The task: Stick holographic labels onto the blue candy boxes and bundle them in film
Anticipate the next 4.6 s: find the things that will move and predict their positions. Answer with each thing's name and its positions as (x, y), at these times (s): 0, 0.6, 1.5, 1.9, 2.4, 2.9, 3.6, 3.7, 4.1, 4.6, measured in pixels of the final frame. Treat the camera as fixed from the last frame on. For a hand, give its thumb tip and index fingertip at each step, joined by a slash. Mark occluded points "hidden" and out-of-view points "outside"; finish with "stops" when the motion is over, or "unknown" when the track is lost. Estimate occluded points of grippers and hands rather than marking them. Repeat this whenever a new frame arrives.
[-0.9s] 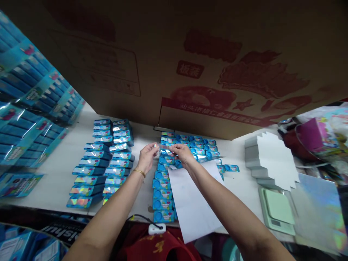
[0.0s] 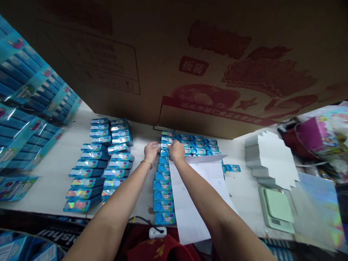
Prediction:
holographic label sheet with white backing: (202, 194) (208, 197) (224, 210) (221, 208) (221, 208) (221, 208) (248, 201) (249, 202) (243, 198) (223, 201)
holographic label strip: hidden hidden (203, 174) (175, 155) (166, 152) stops
left hand: (161, 147)/(158, 143) (186, 167)/(183, 163) (195, 175)/(196, 171) (173, 156)/(169, 153) (161, 151)/(157, 147) (159, 153)/(159, 149) (209, 174)/(205, 169) (212, 176)/(207, 171) (222, 181)/(218, 179) (218, 184)/(215, 179)
right hand: (171, 145)/(171, 145) (195, 156)/(193, 150) (210, 173)/(206, 174) (183, 153)/(182, 153) (173, 154)/(172, 154) (174, 156)/(172, 152) (228, 179)/(221, 169) (257, 182)/(260, 169) (267, 188)/(263, 185) (229, 198)/(221, 192)

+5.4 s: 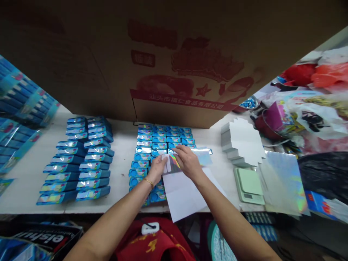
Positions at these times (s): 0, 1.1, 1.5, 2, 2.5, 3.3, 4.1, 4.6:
holographic label strip: hidden (173, 160) (150, 154) (138, 152) (141, 151) stops
left hand: (170, 157)/(170, 156) (170, 154)/(170, 152) (144, 155)/(144, 152) (132, 150)/(131, 145) (135, 150)/(134, 147) (164, 147)/(165, 148) (177, 156)/(176, 154) (163, 154)/(165, 152)
right hand: (174, 155)/(171, 152) (177, 159)/(175, 161) (157, 152)/(157, 154) (144, 150)/(144, 151) (146, 152)/(147, 150) (182, 154)/(178, 151) (179, 156)/(175, 150) (177, 165)/(175, 168)

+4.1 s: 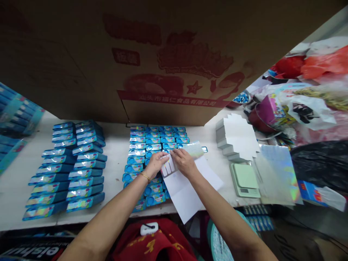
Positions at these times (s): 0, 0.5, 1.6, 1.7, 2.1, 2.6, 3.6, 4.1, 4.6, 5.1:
holographic label strip: hidden (162, 162) (131, 161) (131, 161) (131, 161) (134, 162) stops
holographic label strip: hidden hidden hidden hidden hidden hidden hidden (172, 168) (135, 179) (133, 168)
left hand: (170, 157)/(170, 155) (155, 156)/(158, 154) (125, 161)/(125, 157) (126, 162)/(125, 157) (121, 163)/(127, 157) (128, 159)/(130, 153) (175, 160)/(175, 158) (160, 156)/(160, 151) (122, 184)/(125, 177) (121, 170)/(119, 164)
right hand: (173, 157)/(168, 151) (168, 168)/(167, 172) (136, 160)/(137, 162) (137, 161)/(138, 158) (140, 167)/(135, 159) (146, 160)/(141, 151) (182, 156)/(176, 151) (186, 168)/(183, 172) (136, 180)/(138, 183) (134, 168)/(133, 170)

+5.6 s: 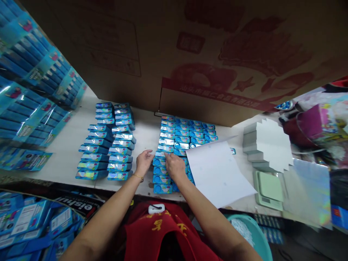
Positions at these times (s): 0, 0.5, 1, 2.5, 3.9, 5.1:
holographic label sheet with white backing: (219, 173) (215, 175) (217, 182) (222, 177) (222, 177) (230, 188)
holographic label strip: hidden hidden hidden (178, 175) (160, 162) (162, 162)
left hand: (154, 155)/(153, 150) (180, 148)/(180, 144) (212, 160)/(208, 159) (174, 174)/(171, 166) (147, 169)/(152, 160) (224, 170)/(223, 161)
right hand: (167, 158)/(164, 152) (213, 142)/(208, 134) (224, 173)/(215, 167) (194, 183)/(190, 183) (168, 172)/(162, 166) (233, 165)/(226, 161)

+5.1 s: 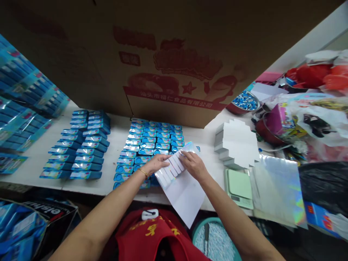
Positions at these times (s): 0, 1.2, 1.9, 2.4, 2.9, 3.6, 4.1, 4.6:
holographic label sheet with white backing: (183, 183) (176, 175) (176, 175) (179, 173) (180, 170) (178, 184) (174, 174) (168, 175)
holographic label strip: hidden (114, 170) (121, 169) hidden hidden hidden hidden hidden
holographic label strip: hidden hidden hidden hidden hidden hidden (167, 161) (117, 182)
left hand: (171, 164)/(176, 157) (107, 170)/(110, 164) (113, 175)/(121, 170) (161, 146)/(162, 149) (173, 154)/(170, 155) (177, 158)/(174, 159) (158, 149)/(162, 147) (111, 178)/(112, 171)
right hand: (183, 160)/(179, 157) (121, 169)/(123, 172) (128, 178)/(125, 170) (169, 153)/(167, 152) (177, 149)/(171, 144) (179, 157)/(173, 153) (173, 165)/(172, 168) (124, 179)/(126, 183)

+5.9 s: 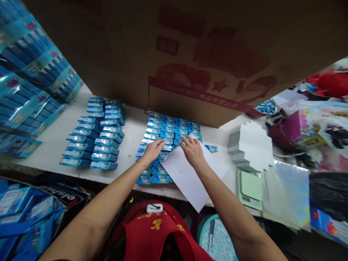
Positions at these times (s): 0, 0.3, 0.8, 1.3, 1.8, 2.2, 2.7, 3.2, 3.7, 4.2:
holographic label strip: hidden hidden hidden (191, 166) (141, 185) (137, 181) (139, 179) hidden hidden hidden
left hand: (165, 143)/(166, 141) (191, 148)/(191, 147) (195, 153)/(198, 152) (180, 145)/(183, 144) (135, 183)/(136, 176) (130, 179)/(130, 174) (132, 180)/(135, 174) (140, 176)/(144, 162) (137, 176)/(141, 162) (146, 175)/(149, 163)
right hand: (185, 147)/(178, 142) (196, 163)/(189, 158) (202, 152)/(195, 147) (200, 166)/(199, 169) (150, 184)/(150, 189) (143, 179)/(143, 183) (146, 186)/(145, 178) (137, 174)/(142, 159) (129, 174)/(137, 158) (133, 155)/(141, 145)

